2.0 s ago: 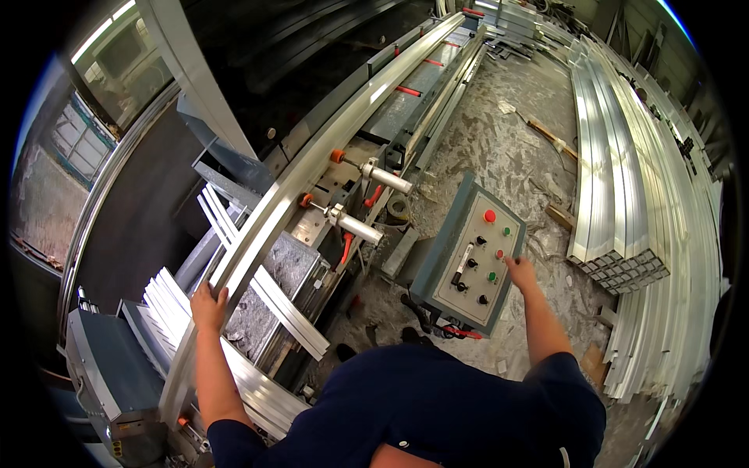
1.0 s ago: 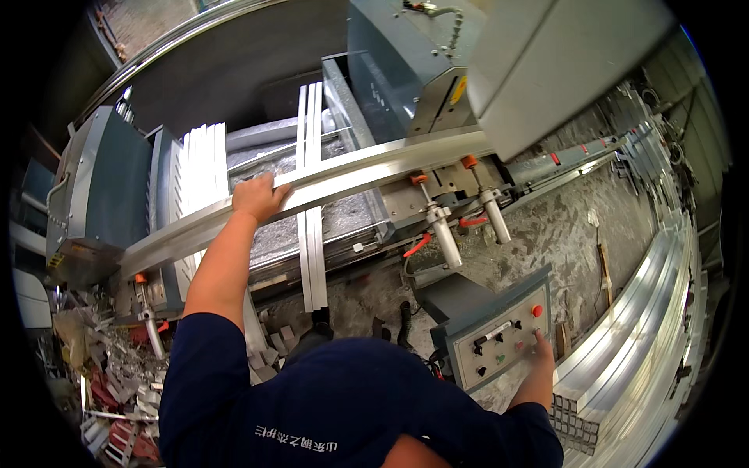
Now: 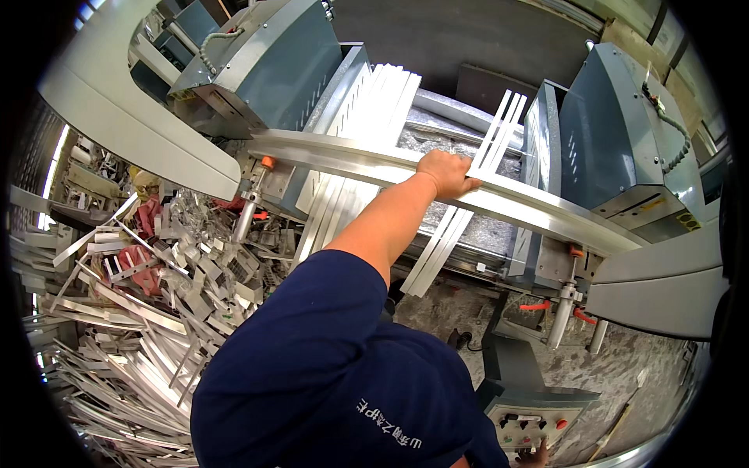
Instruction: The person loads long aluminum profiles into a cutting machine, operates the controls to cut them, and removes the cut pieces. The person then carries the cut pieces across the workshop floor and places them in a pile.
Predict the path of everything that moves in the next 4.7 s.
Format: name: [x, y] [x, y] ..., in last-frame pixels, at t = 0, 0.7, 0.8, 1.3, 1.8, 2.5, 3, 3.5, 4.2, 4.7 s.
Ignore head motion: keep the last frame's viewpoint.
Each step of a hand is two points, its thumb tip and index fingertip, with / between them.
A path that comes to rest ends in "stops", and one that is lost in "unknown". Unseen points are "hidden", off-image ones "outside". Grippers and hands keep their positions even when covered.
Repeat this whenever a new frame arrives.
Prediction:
right hand: [539, 431]/[534, 435] [541, 432]/[532, 437] [541, 433]/[532, 437] [543, 435]/[531, 440] [545, 436]/[530, 441] stops

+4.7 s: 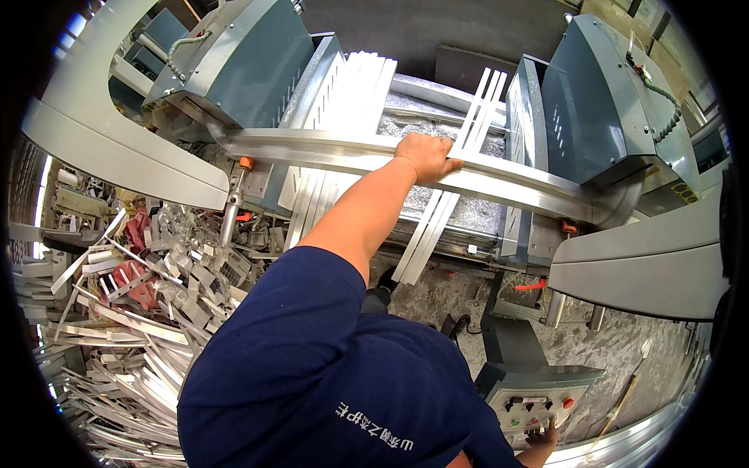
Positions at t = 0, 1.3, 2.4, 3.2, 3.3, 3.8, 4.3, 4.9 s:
short bundle of aluminum profiles: [411, 159] [412, 160] [427, 169] [435, 163] [443, 167] [410, 169] [378, 185] [402, 162]
left hand: [462, 162]/[438, 152] [460, 163]/[437, 151] [462, 168]/[443, 157] [455, 166]/[437, 153] [441, 173]/[430, 155] [362, 163]/[371, 168] [294, 219]/[309, 214] [378, 187]/[380, 192]
right hand: [554, 417]/[538, 426] [556, 415]/[544, 421] [500, 429]/[503, 433] [429, 254]/[435, 244] [427, 221]/[430, 218] [417, 184]/[401, 174] [357, 206]/[340, 200] [413, 157]/[400, 165]

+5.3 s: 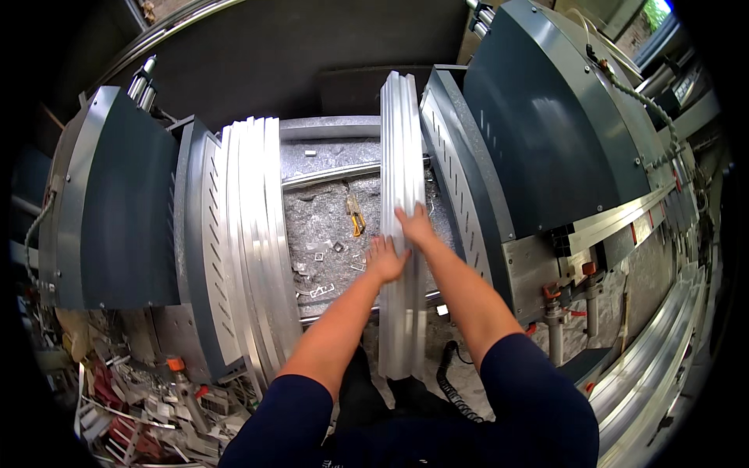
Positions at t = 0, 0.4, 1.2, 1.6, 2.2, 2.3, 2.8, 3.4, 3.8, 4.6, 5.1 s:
long bundle of aluminum profiles: [626, 216] [626, 216] [626, 216] [626, 216] [626, 216] [626, 216] [634, 220] [650, 239] [554, 251] [558, 260] [580, 284]
small stack of aluminum profiles: [418, 222] [436, 225] stops
left hand: [405, 252]/[385, 235] [405, 288]/[390, 273] [329, 357]/[329, 358] [356, 341]/[353, 338] [553, 242]/[529, 234] [566, 223]/[538, 221] [545, 202]/[547, 193] [533, 204]/[532, 211] [403, 231]/[402, 238] [254, 285]/[261, 280] [327, 294]/[325, 249]
right hand: [394, 209]/[418, 199] [415, 302]/[431, 287] unknown

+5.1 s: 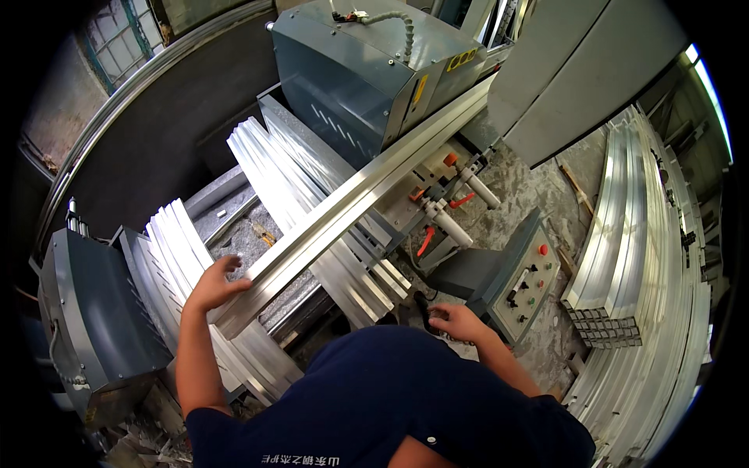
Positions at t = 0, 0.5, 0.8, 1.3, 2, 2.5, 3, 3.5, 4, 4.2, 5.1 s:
long bundle of aluminum profiles: [386, 170] [341, 177] [333, 181] [333, 219] [467, 220] [512, 256] [542, 304] [553, 381] [520, 454] [530, 444] [646, 367]
left hand: [248, 285]/[237, 260] [330, 224]/[328, 225] [337, 213]/[341, 225] [313, 273]/[320, 275] [326, 322]/[329, 310] [352, 358]/[348, 340] [396, 406]/[362, 378] [426, 442]/[379, 407] outside/[448, 432] [467, 462]/[484, 434] [637, 267]/[621, 257]
right hand: [431, 322]/[429, 310] [391, 242]/[383, 247] [366, 206]/[349, 210] [339, 261]/[321, 265] [362, 285]/[335, 310] [471, 228]/[429, 223] [504, 211]/[473, 183] [533, 244]/[508, 201] [626, 340]/[624, 296] [642, 377]/[651, 332] [646, 408]/[657, 384]

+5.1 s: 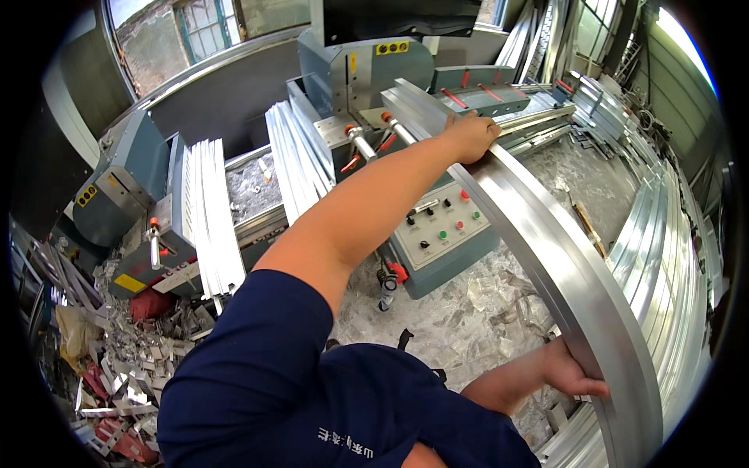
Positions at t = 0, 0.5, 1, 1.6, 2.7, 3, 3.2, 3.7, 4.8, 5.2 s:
long bundle of aluminum profiles: [538, 228] hidden [455, 173] [261, 269] [319, 122] [288, 125] [277, 131] [256, 165] [234, 185] [222, 185]

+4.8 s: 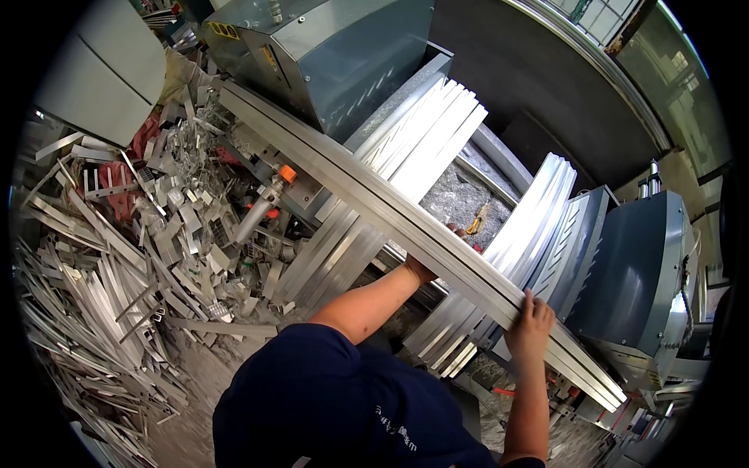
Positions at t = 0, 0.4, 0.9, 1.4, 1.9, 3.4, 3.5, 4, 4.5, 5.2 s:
long bundle of aluminum profiles: [433, 243] [424, 225] [443, 188] [514, 285] [515, 293] [463, 242] [463, 243] [470, 247] [471, 231] [468, 232]
single long aluminum profile: [424, 255] [416, 238] [389, 251] [452, 345] [426, 358] [332, 326] [336, 326] [326, 326] [299, 313] [299, 307]
left hand: [458, 255]/[466, 238] [467, 253]/[467, 238] [433, 265]/[446, 278] [328, 284]/[344, 297] [225, 240]/[248, 251] [260, 269]/[285, 293] [264, 270]/[289, 293] [269, 276]/[291, 299] [279, 285]/[300, 305] [280, 280]/[303, 299]
right hand: [517, 316]/[527, 289] [487, 301]/[499, 258] [527, 324]/[545, 261] [519, 313]/[525, 262] [523, 325]/[532, 281] [508, 311]/[523, 263] [508, 310]/[522, 263] [505, 310]/[523, 261] [530, 323]/[548, 274] [512, 313]/[532, 265]

